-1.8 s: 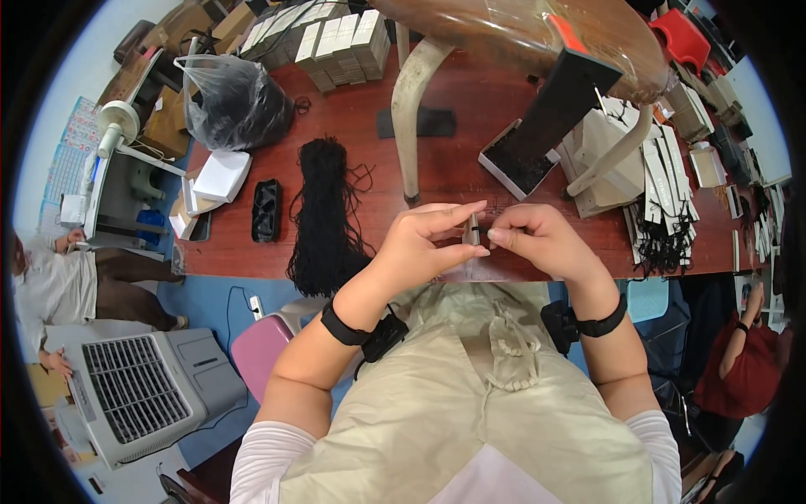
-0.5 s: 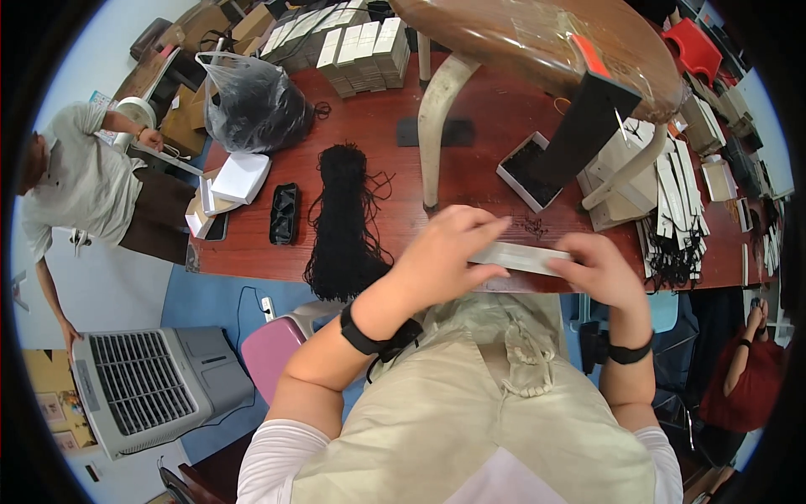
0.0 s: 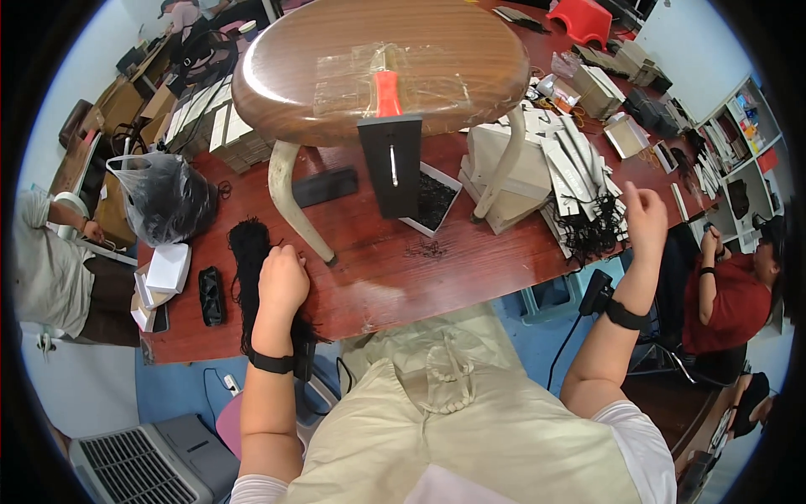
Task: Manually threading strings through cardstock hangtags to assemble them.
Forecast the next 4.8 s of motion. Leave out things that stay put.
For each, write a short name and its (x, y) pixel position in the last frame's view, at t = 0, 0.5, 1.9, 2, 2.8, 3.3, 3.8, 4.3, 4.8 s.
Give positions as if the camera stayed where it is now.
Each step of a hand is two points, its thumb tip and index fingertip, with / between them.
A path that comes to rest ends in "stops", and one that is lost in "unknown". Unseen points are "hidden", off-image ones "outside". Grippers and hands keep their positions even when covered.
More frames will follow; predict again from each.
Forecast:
thin black string: hidden (408, 252) (413, 265) (399, 262) (390, 257) (399, 258) (393, 254) (395, 253) (385, 251)
left hand: (300, 260)/(292, 262) (392, 270)/(389, 266) (311, 313)/(333, 309) (323, 304)/(343, 291) (376, 266)/(382, 256) (391, 279)/(396, 275) (383, 270)/(395, 265) (383, 267)/(376, 235) (379, 258)/(383, 262)
right hand: (631, 187)/(632, 197) (410, 277)/(396, 257) (513, 245)/(511, 224) (501, 241)/(495, 220) (415, 246)/(403, 256) (409, 245)/(391, 252) (411, 255)/(391, 260) (399, 257)/(388, 254) (393, 255)/(385, 251)

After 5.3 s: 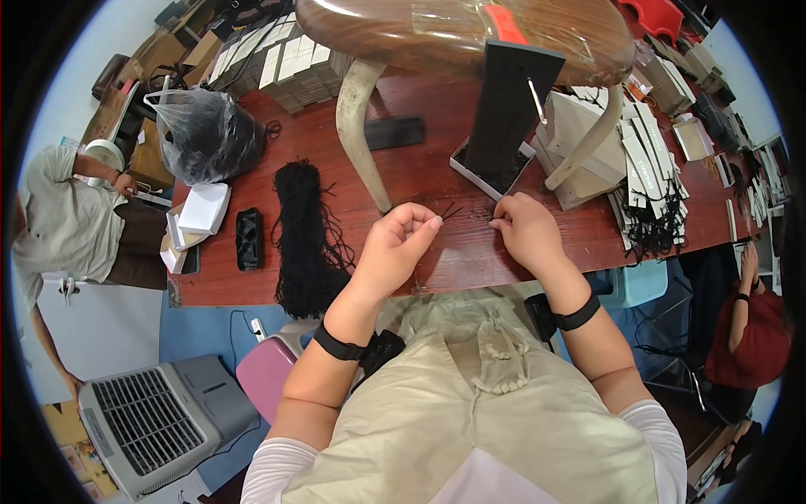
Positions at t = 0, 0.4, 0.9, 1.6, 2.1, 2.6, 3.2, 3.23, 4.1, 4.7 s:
thin black string: (445, 215) (447, 216) (449, 218) (455, 221) (461, 217) (461, 221) (450, 246) (450, 246) (470, 212) (477, 210)
small black string fastener: hidden (488, 210) (486, 211) (478, 213) (471, 216) (464, 219) hidden hidden hidden (458, 227)
left hand: (437, 222)/(437, 224) (437, 225)/(439, 226) (439, 224)/(440, 224) (447, 227)/(448, 226) (449, 227)/(452, 224) (454, 225)/(455, 225) (450, 241)/(443, 240) (454, 241)/(447, 237) (449, 229)/(447, 222) (448, 239)/(448, 232)
right hand: (496, 223)/(503, 216) (496, 212)/(501, 204) (493, 211)/(489, 201) (486, 203)/(483, 207) (468, 214)/(462, 211) (470, 213)/(458, 211) (458, 248)/(455, 241) (456, 252)/(454, 244) (467, 221)/(477, 223) (465, 226)/(477, 222)

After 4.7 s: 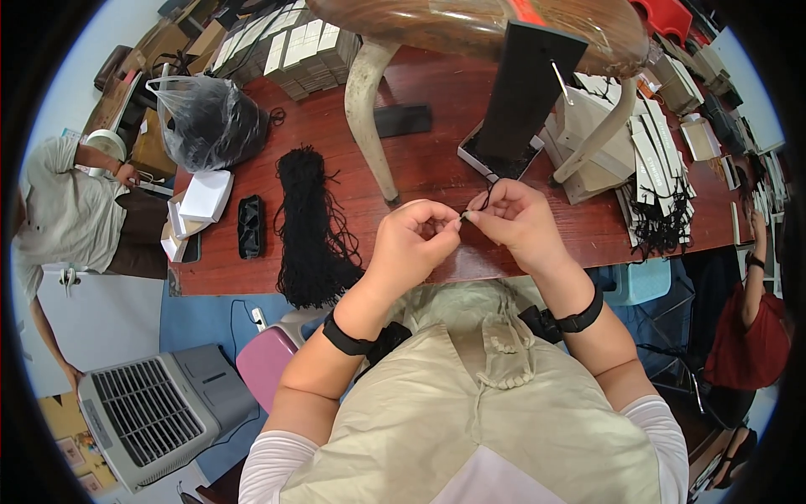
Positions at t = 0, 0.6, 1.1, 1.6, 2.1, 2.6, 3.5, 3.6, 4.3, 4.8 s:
thin black string: (485, 200) (492, 208) (485, 204) (473, 217) (480, 222) (472, 230) (465, 236) (468, 239) (459, 235) (458, 238)
left hand: (455, 229)/(455, 222) (457, 221)/(468, 215) (452, 225)/(457, 218) (451, 231)/(453, 222) (454, 238)/(454, 228) (452, 232)/(448, 236) (459, 228)/(463, 238) (462, 232)/(466, 238) (452, 234)/(455, 233) (449, 238)/(452, 239)
right hand: (472, 216)/(485, 213) (478, 219)/(495, 224) (479, 212)/(489, 205) (480, 224)/(475, 207) (481, 226)/(475, 220) (488, 223)/(486, 221) (607, 174)/(613, 156) (600, 174)/(608, 147) (604, 158)/(608, 154) (599, 180)/(605, 157)

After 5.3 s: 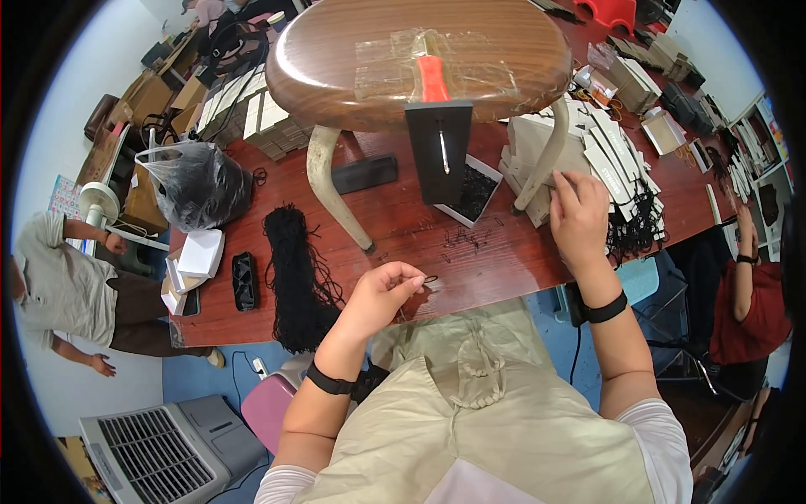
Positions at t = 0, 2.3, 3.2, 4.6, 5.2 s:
thin black string: (428, 280) (433, 169) (399, 230) (382, 257) (388, 248)
grey and black cardstock hangtag: hidden (470, 171) (450, 223) (399, 269) (407, 252)
left hand: (421, 280)/(424, 278) (427, 212)/(421, 191) (421, 241)/(421, 232) (397, 264)/(390, 261) (409, 278)/(387, 266)
right hand: (560, 196)/(559, 174) (466, 210)/(482, 181) (484, 242)/(467, 207) (410, 273)/(408, 233) (421, 250)/(427, 228)

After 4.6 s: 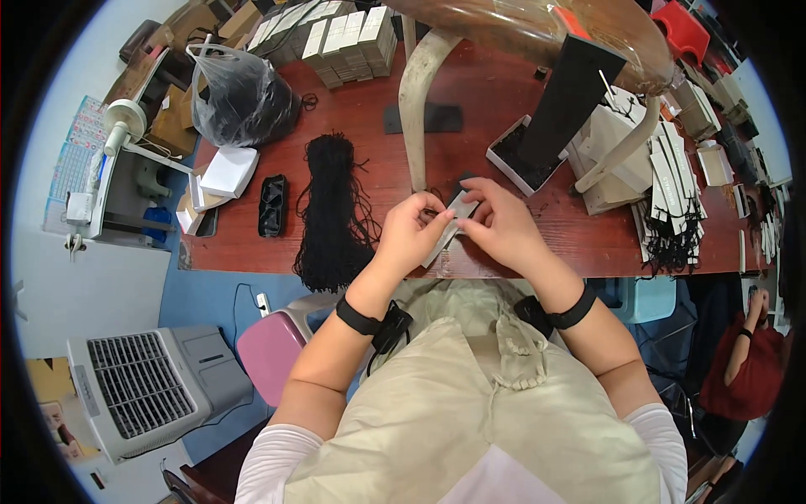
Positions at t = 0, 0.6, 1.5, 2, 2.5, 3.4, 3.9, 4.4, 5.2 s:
thin black string: (435, 205) (441, 198) (454, 187) (451, 176) (489, 207) (523, 197) (514, 201) (594, 107) (560, 133)
grey and black cardstock hangtag: (451, 222) (460, 207) (465, 204) (576, 220) (595, 169) (578, 150) (578, 137) (576, 111) (537, 183)
left hand: (450, 216)/(442, 212) (456, 235)/(435, 217) (457, 192)/(468, 195) (452, 191)/(466, 202) (476, 208)/(478, 227) (515, 214)/(520, 210) (509, 217)/(508, 214) (584, 138)/(589, 135) (497, 175)/(512, 189)
right hand: (462, 229)/(467, 187) (476, 209)/(486, 187) (486, 187)/(488, 169) (575, 218)/(580, 201) (603, 188)/(581, 169) (579, 159)/(567, 137) (571, 155)/(568, 129) (568, 133)/(566, 98) (584, 169)/(570, 144)

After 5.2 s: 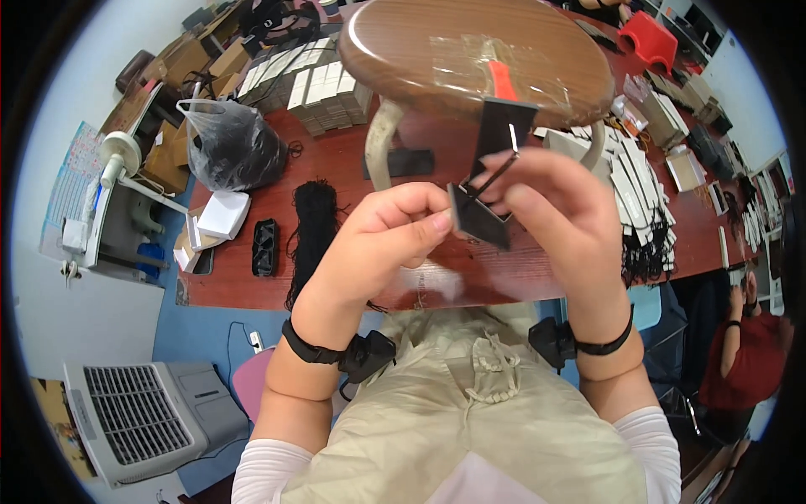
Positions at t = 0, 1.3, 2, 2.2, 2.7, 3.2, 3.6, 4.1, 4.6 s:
thin black string: (491, 176) (461, 228) (455, 230) (459, 229) (463, 265) hidden hidden hidden hidden
grey and black cardstock hangtag: (477, 219) (434, 256) (449, 257) (436, 255) (438, 267) (505, 277) hidden hidden hidden
left hand: (443, 217)/(458, 226) (413, 237)/(425, 210) (464, 290)/(460, 241) (453, 279)/(449, 228) (446, 285)/(449, 247) (431, 286)/(430, 249) (368, 263)/(361, 259) (362, 265)/(356, 262) (426, 251)/(422, 245)
right hand: (508, 204)/(499, 185) (463, 245)/(440, 194) (463, 239)/(448, 227) (497, 225)/(475, 217) (487, 258)/(478, 246) (543, 280)/(546, 277) (696, 213)/(694, 213) (523, 245)/(524, 241) (465, 246)/(454, 233)

